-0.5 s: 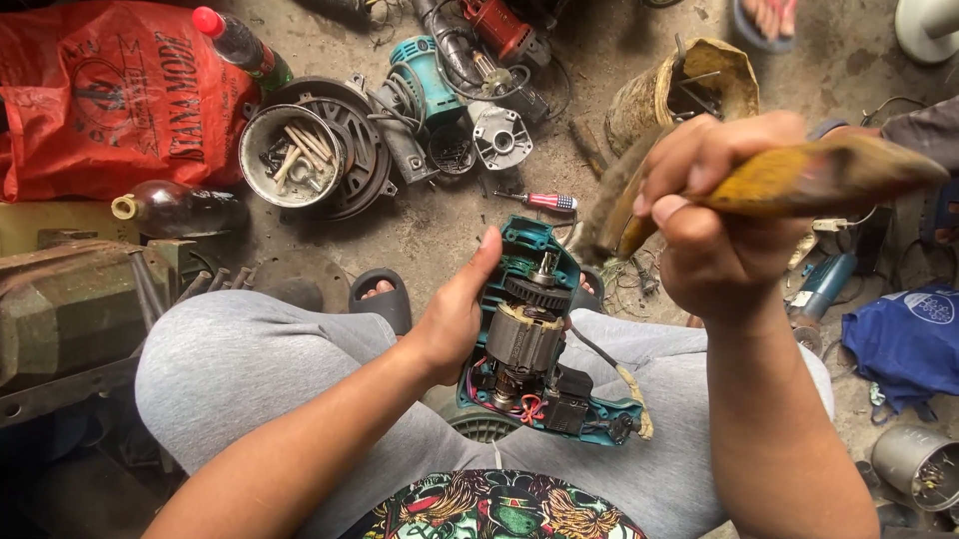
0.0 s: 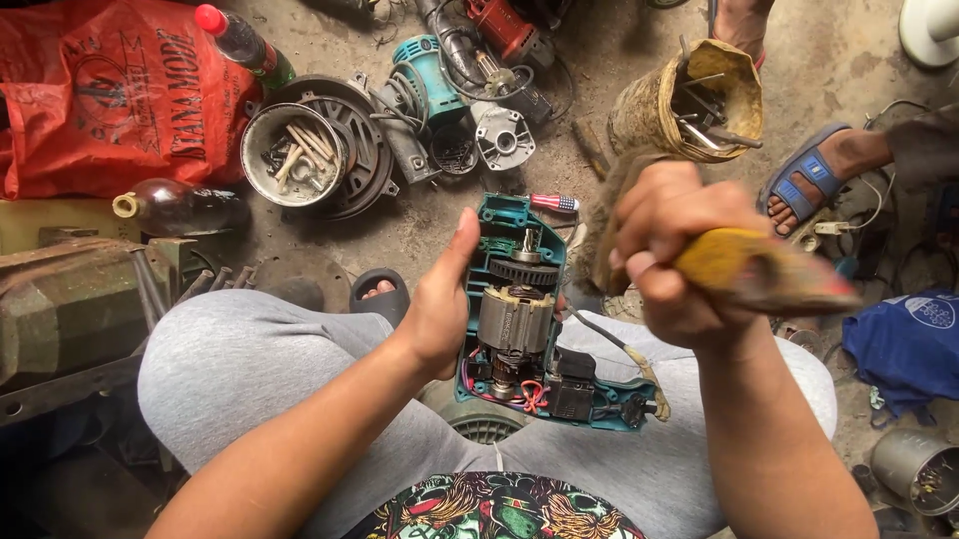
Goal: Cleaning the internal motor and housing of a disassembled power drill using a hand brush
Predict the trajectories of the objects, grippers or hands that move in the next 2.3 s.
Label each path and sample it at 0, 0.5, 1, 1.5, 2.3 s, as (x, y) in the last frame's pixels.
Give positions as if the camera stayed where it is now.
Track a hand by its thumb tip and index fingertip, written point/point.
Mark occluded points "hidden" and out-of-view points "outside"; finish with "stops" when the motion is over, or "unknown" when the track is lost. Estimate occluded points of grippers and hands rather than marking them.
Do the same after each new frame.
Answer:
opened teal power drill housing with motor: (517, 322) (516, 311) (515, 307) (508, 307) (437, 225)
yellow-handled hand brush: (704, 255) (683, 268) (700, 233) (702, 268) (602, 280)
left hand: (460, 212)/(549, 243) (453, 214)/(521, 208) (451, 214)/(536, 229) (428, 212)/(524, 220) (279, 202)/(393, 141)
right hand: (633, 260)/(652, 264) (611, 260)/(640, 291) (644, 227)/(693, 215) (659, 296)/(684, 258) (565, 260)/(590, 264)

